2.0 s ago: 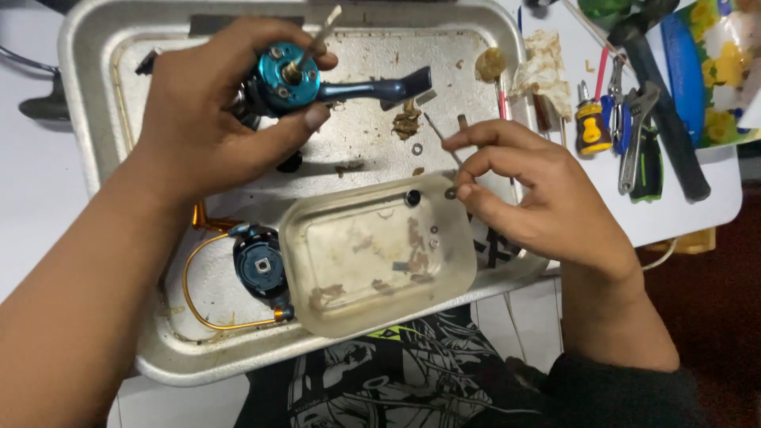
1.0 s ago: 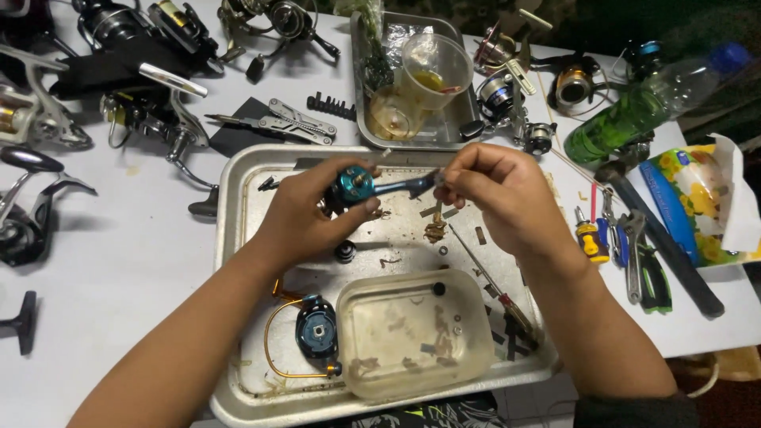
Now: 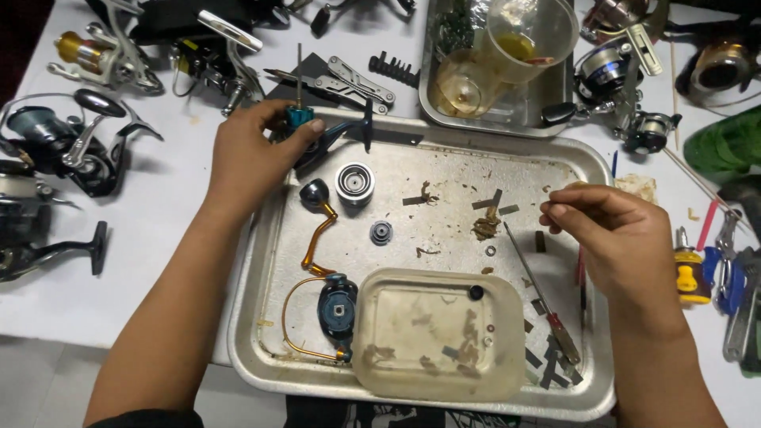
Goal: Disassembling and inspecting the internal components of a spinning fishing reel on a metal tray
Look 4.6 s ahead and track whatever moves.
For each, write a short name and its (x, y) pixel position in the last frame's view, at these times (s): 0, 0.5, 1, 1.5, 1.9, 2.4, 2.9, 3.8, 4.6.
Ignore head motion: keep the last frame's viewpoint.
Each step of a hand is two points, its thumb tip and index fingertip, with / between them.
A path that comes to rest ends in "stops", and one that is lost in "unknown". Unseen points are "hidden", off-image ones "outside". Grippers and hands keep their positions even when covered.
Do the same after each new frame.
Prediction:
small metal washer: (546, 207) (541, 201) (535, 186) (496, 129) (469, 114) (454, 116) (446, 102) (436, 93) (439, 95)
left hand: (320, 123)/(301, 112) (317, 127)/(296, 112) (305, 113)/(293, 82) (498, 128)/(507, 123) (464, 120)/(464, 122) (453, 121)/(458, 109) (444, 106)/(450, 95) (433, 103)/(441, 84) (436, 103)/(442, 89)
right hand: (553, 213)/(557, 195) (543, 207)/(545, 189) (538, 190)/(540, 179) (497, 131)/(518, 98) (523, 162)/(519, 158) (540, 166)/(533, 151) (536, 182)/(532, 178) (532, 60)/(536, 44) (575, 107)/(560, 106)

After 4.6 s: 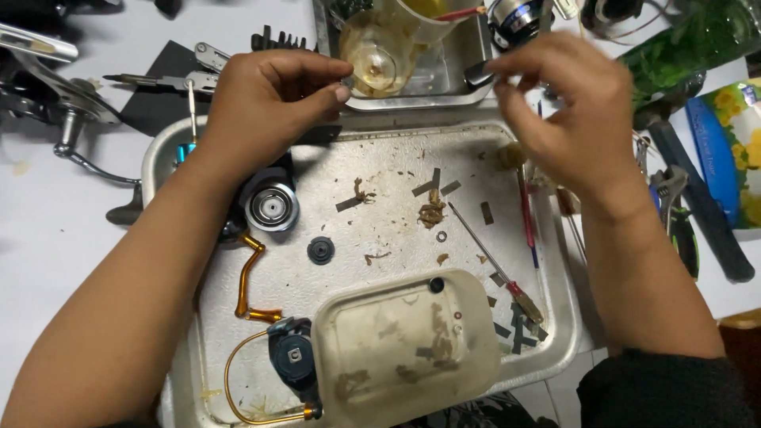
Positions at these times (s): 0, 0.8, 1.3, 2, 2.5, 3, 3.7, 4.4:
small metal washer: (348, 83) (341, 84) (345, 84) (338, 84) (348, 57) (418, 88) (411, 103) (413, 105)
small dark sandpaper strip: (449, 188) (448, 186) (479, 162) (502, 169) (509, 110) (434, 84) (413, 101) (413, 117)
left hand: (347, 94)/(350, 74) (341, 91)/(340, 72) (344, 92)/(347, 73) (338, 92)/(339, 70) (349, 69)/(350, 43) (403, 103)/(409, 74) (409, 118)/(412, 88) (405, 108)/(409, 103)
right hand: (503, 75)/(487, 76) (450, 196)/(447, 185) (485, 169)/(477, 147) (503, 181)/(501, 177) (509, 121)/(509, 121) (457, 79)/(442, 61) (413, 115)/(421, 67) (420, 120)/(435, 69)

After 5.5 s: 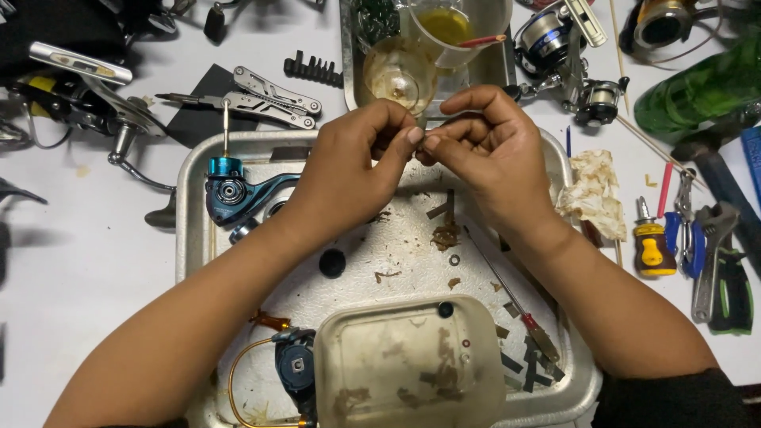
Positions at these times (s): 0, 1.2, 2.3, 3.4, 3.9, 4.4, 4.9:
small metal washer: (420, 132) (420, 131) (428, 136) (428, 137) (401, 102) (426, 128) (420, 124)
small dark sandpaper strip: (422, 141) (421, 145) (432, 141) (433, 137) (428, 136) (434, 127) (425, 129)
left hand: (414, 133)/(413, 138) (415, 132)/(408, 145) (424, 141)/(422, 139) (428, 143)/(425, 139) (403, 114)/(399, 134) (427, 137)/(424, 139) (413, 131)/(412, 134)
right hand: (425, 142)/(443, 107) (426, 150)/(456, 122) (437, 141)/(470, 124) (438, 144)/(470, 128) (442, 138)/(468, 118) (447, 130)/(471, 111) (428, 140)/(427, 127)

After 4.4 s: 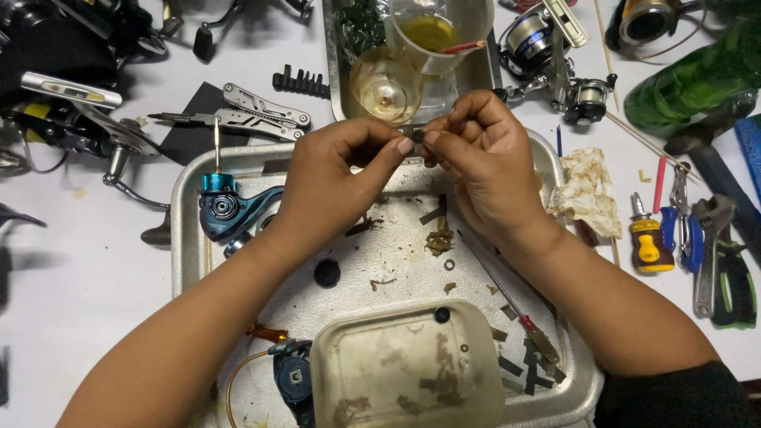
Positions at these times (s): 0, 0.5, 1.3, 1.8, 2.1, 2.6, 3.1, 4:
left hand: (410, 145)/(407, 148) (396, 140)/(396, 143) (396, 144)/(400, 141) (396, 141)/(399, 132) (396, 140)/(402, 136) (395, 143)/(396, 146) stops
right hand: (431, 137)/(453, 118) (412, 148)/(411, 135) (420, 141)/(420, 141) (408, 143)/(408, 140) (414, 142)/(414, 141) (405, 150)/(406, 149) (412, 147)/(415, 149) (414, 146)/(412, 146)

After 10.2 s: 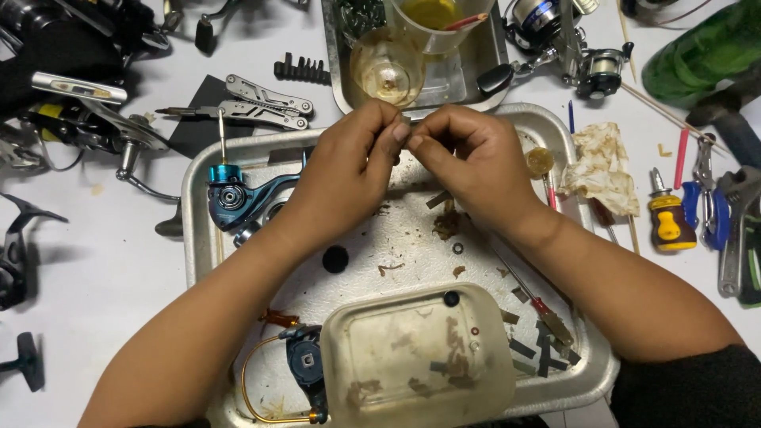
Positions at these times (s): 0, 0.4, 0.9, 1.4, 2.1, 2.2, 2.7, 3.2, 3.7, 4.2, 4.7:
right hand: (411, 140)/(411, 146) (409, 143)/(411, 148) (419, 125)/(418, 131) (417, 138)/(411, 141) (413, 127)/(413, 127) (413, 132)/(411, 132) (420, 135)/(419, 137) (417, 135)/(414, 138) (414, 133)/(413, 139) (415, 136)/(415, 143) (414, 140)/(415, 144)

